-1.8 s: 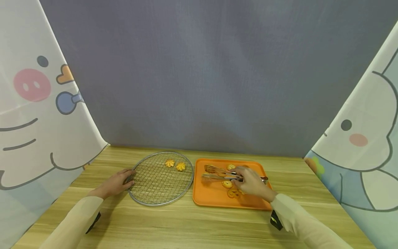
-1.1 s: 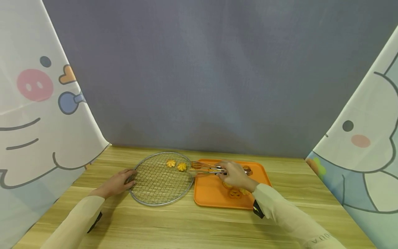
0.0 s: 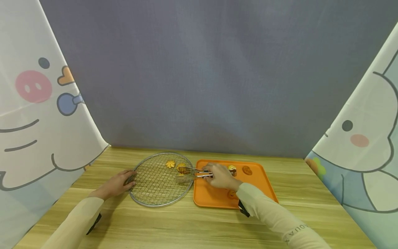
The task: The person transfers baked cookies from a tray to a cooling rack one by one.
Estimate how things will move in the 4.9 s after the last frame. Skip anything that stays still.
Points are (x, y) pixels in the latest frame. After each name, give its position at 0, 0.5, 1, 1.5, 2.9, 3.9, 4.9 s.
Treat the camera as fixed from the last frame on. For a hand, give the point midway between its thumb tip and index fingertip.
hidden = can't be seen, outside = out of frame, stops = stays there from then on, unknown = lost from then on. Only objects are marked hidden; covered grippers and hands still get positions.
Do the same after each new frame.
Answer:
metal tongs: (202, 174) (202, 174) (207, 170) (217, 167) (233, 168) stops
right hand: (201, 177) (202, 177) (205, 173) (217, 171) (235, 173) stops

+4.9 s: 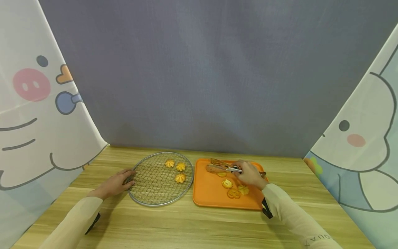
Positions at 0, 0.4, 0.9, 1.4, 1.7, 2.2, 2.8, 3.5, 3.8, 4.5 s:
metal tongs: (231, 167) (231, 167) (228, 165) (219, 164) (213, 164) (197, 167) (189, 169) (186, 169) (187, 168) (196, 166)
yellow ridged cookie: (213, 166) (213, 165) (210, 164) (201, 164) (195, 164) (179, 170) (171, 172) (169, 173) stops
right hand: (233, 172) (232, 170) (228, 169) (219, 167) (213, 167) (197, 169) (190, 171) (187, 172) (187, 171) (196, 168)

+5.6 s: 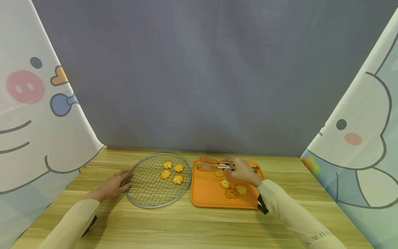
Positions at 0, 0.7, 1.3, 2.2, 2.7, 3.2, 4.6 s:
metal tongs: (222, 165) (237, 171) (242, 173) stops
right hand: (223, 169) (239, 174) (244, 177) (246, 178) (245, 178) stops

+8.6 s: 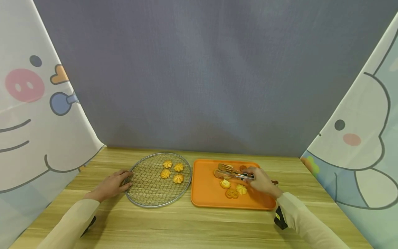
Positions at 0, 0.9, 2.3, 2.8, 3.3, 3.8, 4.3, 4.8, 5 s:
metal tongs: (241, 175) (239, 174) (234, 174) (233, 173) (224, 171) (210, 168) (192, 169) (182, 167) (180, 166)
flat round yellow cookie: (220, 173) (220, 173) (215, 173) (214, 172) (205, 170) (190, 169) (173, 171) (164, 170) (162, 168)
right hand: (244, 179) (242, 178) (237, 178) (235, 177) (225, 176) (210, 172) (193, 172) (182, 170) (180, 169)

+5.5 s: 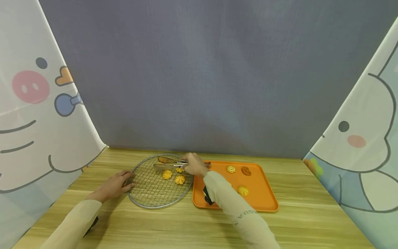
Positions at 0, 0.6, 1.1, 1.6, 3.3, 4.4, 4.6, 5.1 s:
metal tongs: (177, 164) (174, 165) (175, 165) (179, 162) hidden (247, 182) stops

